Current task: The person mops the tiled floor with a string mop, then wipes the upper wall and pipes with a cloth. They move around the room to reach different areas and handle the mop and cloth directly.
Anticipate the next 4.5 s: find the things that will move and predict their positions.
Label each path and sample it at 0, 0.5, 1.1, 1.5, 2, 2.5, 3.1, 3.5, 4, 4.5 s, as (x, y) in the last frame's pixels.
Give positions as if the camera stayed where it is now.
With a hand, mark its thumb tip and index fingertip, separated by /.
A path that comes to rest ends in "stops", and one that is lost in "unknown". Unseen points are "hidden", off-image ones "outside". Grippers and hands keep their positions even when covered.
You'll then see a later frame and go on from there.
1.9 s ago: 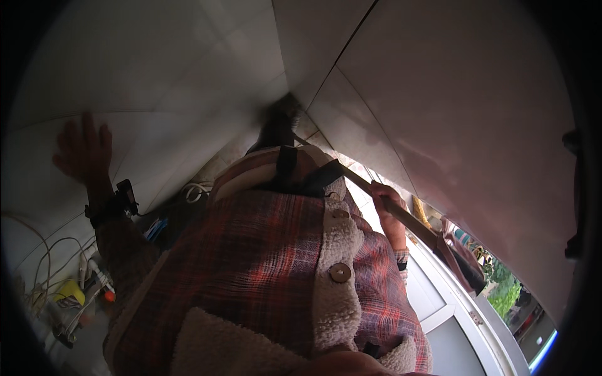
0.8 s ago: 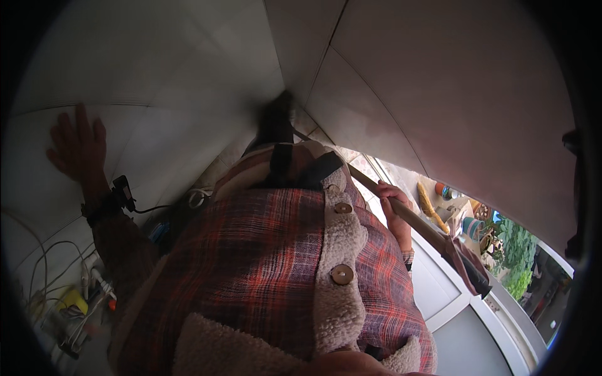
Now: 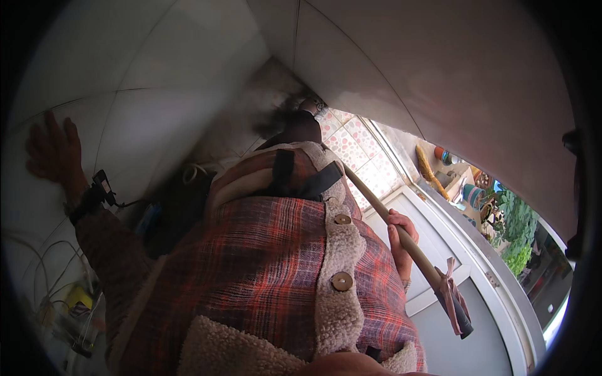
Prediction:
string mop with wooden handle: (373, 201) (366, 171) (352, 135) (352, 128) (329, 143) (361, 132) (353, 126) (362, 128) (358, 126) (344, 127)
right hand: (390, 224)/(391, 220) (384, 190)/(384, 185) (383, 157)/(380, 151) (381, 144)/(383, 140) (349, 163)/(349, 156) (392, 144)/(393, 139) (371, 132)/(370, 125) (376, 131)/(375, 127) (372, 131)/(370, 124) (359, 132)/(356, 125)

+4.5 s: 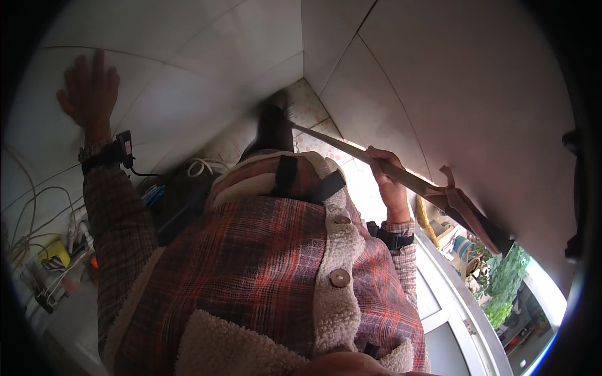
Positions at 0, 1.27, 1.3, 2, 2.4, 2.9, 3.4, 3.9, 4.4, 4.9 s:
string mop with wooden handle: (362, 156) (377, 147) (376, 145) (377, 142) (378, 150) (370, 150) (380, 153) (388, 186) (383, 154) (397, 200)
right hand: (374, 163)/(373, 156) (401, 144)/(401, 142) (402, 143)/(402, 141) (392, 137)/(394, 136) (396, 155)/(397, 153) (383, 154)/(385, 153) (396, 154)/(396, 152) (410, 200)/(412, 197) (397, 156)/(399, 157) (420, 215)/(421, 211)

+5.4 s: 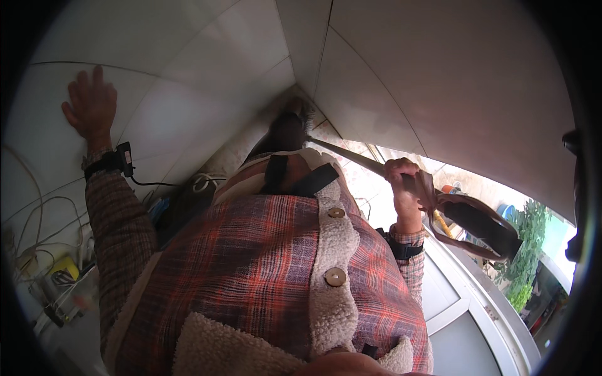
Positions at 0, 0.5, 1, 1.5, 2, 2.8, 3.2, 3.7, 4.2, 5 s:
string mop with wooden handle: (376, 167) (371, 140) (372, 129) (394, 177) (410, 220) (330, 142) (293, 299) (295, 222) (298, 229) (278, 260)
left hand: (104, 84)/(97, 67) (103, 85)/(95, 69) (104, 84)/(96, 69) (104, 81)/(98, 65) (104, 86)/(97, 68) (372, 262)/(349, 260) (238, 373)/(198, 371) outside (304, 364)/(308, 363) (275, 374)/(273, 373)
right hand: (388, 171)/(392, 170) (384, 140)/(387, 141) (384, 125)/(384, 126) (411, 183)/(413, 181) (393, 218)/(396, 205) (304, 160)/(304, 150) (302, 180)/(302, 163) (283, 174)/(286, 165) (297, 182)/(295, 177) (274, 225)/(274, 222)

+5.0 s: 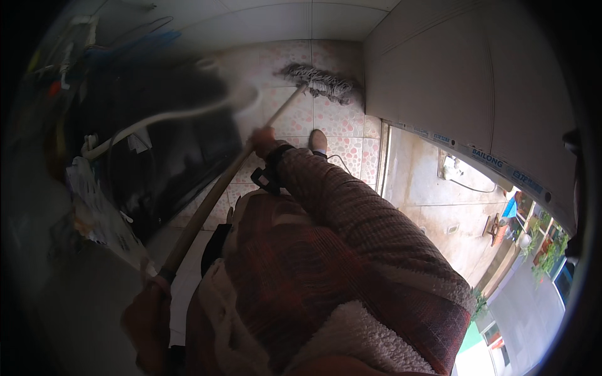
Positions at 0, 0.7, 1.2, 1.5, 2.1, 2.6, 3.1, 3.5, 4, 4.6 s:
string mop with wooden handle: (237, 164) (259, 167) (261, 153) (262, 159) (284, 159) (260, 151) (256, 185) (284, 182) (312, 171) (299, 193)
left hand: (159, 299)/(158, 297) (177, 284)/(171, 273) (184, 280)/(176, 273) (186, 278)/(180, 276) (193, 276)/(190, 270) (151, 285)/(146, 284) (149, 270)/(145, 264) (165, 244)/(169, 226) (205, 237)/(222, 214) (213, 219)/(233, 199)
right hand: (251, 137)/(252, 134) (278, 139)/(282, 137) (276, 130)/(279, 128) (276, 140)/(276, 138) (298, 135)/(300, 132) (262, 147)/(260, 143) (272, 156)/(271, 156) (304, 158)/(303, 158) (333, 147)/(329, 148) (329, 181)/(327, 181)

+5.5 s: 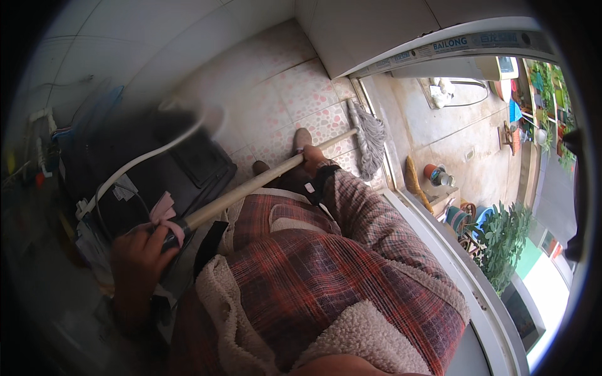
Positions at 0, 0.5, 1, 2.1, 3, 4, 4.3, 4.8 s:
string mop with wooden handle: (274, 174) (241, 153) (248, 211) (256, 219) (231, 159) (241, 256) (254, 271) (244, 278)
left hand: (169, 252)/(162, 232) (157, 278)/(141, 250) (154, 317)/(138, 308) (156, 303)/(143, 291) (180, 260)/(173, 248) (232, 359)/(226, 351) outside/(240, 368) (255, 375)/(233, 365)
right hand: (301, 149)/(299, 148) (272, 115)/(270, 118) (284, 163)/(284, 168) (299, 172)/(300, 177) (256, 128)/(254, 121) (263, 213)/(260, 210) (264, 233)/(265, 233) (248, 231)/(253, 221)

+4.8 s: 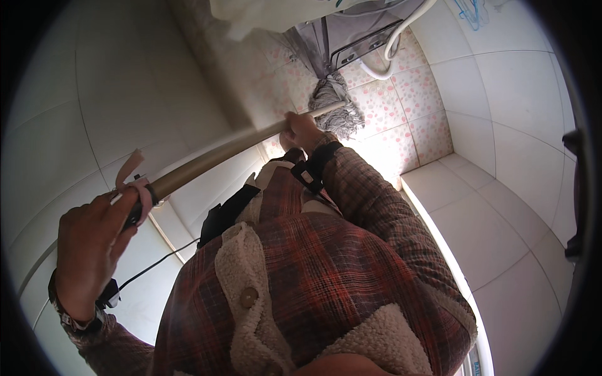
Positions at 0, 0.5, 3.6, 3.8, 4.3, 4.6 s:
string mop with wooden handle: (253, 139) (238, 161) hidden hidden hidden hidden
white and orange cloth: hidden hidden hidden hidden (556, 205) (561, 184)
left hand: (126, 234)/(127, 196) (123, 268)/(121, 238) unknown
right hand: (283, 116)/(291, 118) (258, 140)/(263, 140) (420, 195)/(420, 191) (458, 155)/(459, 148) (535, 206)/(547, 163) (566, 184)/(568, 164)

